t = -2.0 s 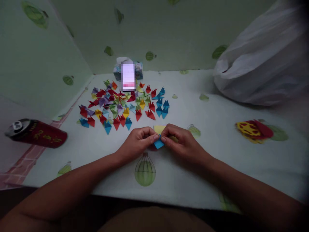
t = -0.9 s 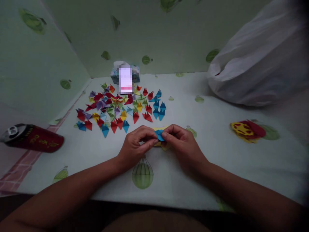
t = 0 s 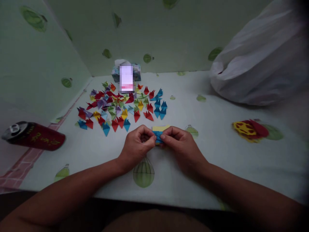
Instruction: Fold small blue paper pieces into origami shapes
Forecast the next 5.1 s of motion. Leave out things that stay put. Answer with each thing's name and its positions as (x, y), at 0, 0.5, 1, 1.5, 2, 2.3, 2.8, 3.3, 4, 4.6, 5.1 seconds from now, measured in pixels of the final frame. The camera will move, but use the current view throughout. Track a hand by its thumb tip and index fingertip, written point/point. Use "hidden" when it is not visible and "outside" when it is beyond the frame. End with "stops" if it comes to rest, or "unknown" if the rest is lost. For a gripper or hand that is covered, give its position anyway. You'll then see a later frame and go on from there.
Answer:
right hand: (159, 135)/(164, 140) (157, 136)/(161, 139) (157, 139)/(161, 142) (157, 138)/(158, 138) (156, 141)/(160, 139) (158, 138)/(161, 138) (158, 139)/(161, 137) (159, 139)/(160, 138) (158, 140)/(160, 132) (156, 142)/(160, 138) (158, 136)/(163, 137)

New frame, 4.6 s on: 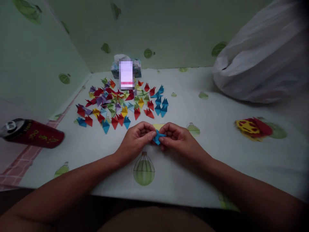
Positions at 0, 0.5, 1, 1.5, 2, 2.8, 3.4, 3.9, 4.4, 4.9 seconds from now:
left hand: (159, 134)/(155, 132) (159, 136)/(156, 134) (160, 136)/(156, 136) (160, 136)/(155, 135) (159, 136)/(156, 137) (159, 137)/(153, 138) (157, 136)/(150, 137) (159, 137)/(148, 134) (158, 133)/(155, 129) (159, 137)/(156, 134)
right hand: (157, 140)/(161, 136) (158, 134)/(164, 135) (160, 133)/(165, 136) (160, 132)/(164, 136) (161, 132)/(164, 136) (160, 132)/(164, 137) (157, 136)/(162, 133) (158, 138)/(165, 132) (157, 137)/(164, 132) (159, 133)/(160, 138)

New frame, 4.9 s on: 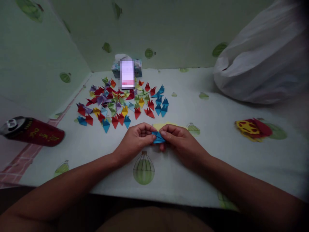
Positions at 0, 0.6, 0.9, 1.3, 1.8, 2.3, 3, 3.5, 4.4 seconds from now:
left hand: (159, 137)/(157, 133) (158, 135)/(157, 136) (159, 136)/(158, 137) (160, 135)/(158, 139) (160, 133)/(157, 134) (158, 134)/(155, 131) (156, 129)/(156, 130) (157, 131)/(156, 132) (158, 133)/(157, 135)

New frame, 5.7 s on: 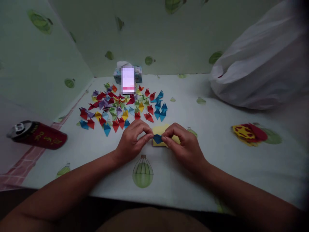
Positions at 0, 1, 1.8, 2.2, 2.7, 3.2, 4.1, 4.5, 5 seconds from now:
left hand: (153, 133)/(151, 135) (156, 139)/(158, 137) (154, 136)/(153, 135) (154, 137)/(150, 138) (153, 137)/(149, 138) (154, 135)/(147, 131) (153, 134)/(154, 133) (154, 135)/(152, 129) (153, 133)/(155, 132)
right hand: (163, 136)/(166, 141) (161, 133)/(167, 140) (159, 136)/(163, 141) (157, 138)/(162, 143) (155, 141)/(160, 142) (157, 141)/(163, 142) (157, 141)/(162, 143) (157, 141)/(158, 132) (158, 140)/(160, 139)

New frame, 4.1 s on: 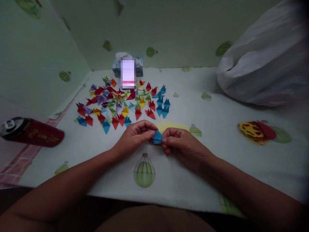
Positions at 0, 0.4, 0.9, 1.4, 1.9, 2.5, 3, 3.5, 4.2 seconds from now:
small blue origami paper: (157, 137) (157, 137) (158, 135) (159, 136) (160, 140) (160, 144) (159, 144) (159, 140) (158, 141)
left hand: (156, 132)/(157, 131) (157, 133)/(154, 127) (156, 132)/(157, 130) (159, 135)/(156, 134) (161, 137)/(158, 138) (161, 140)/(158, 141) (162, 136)/(160, 141) (159, 135)/(156, 137) (160, 134)/(158, 138)
right hand: (160, 140)/(166, 142) (160, 140)/(161, 131) (162, 138)/(163, 138) (161, 136)/(166, 138) (161, 137)/(164, 138) (163, 138)/(164, 143) (166, 139)/(161, 144) (164, 134)/(165, 138) (162, 138)/(164, 142)

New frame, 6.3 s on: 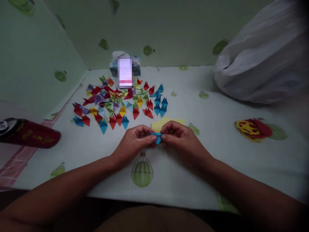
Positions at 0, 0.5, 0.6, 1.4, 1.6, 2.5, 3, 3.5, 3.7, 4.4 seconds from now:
left hand: (160, 137)/(154, 135) (157, 132)/(154, 137) (156, 132)/(154, 137) (159, 136)/(153, 137) stops

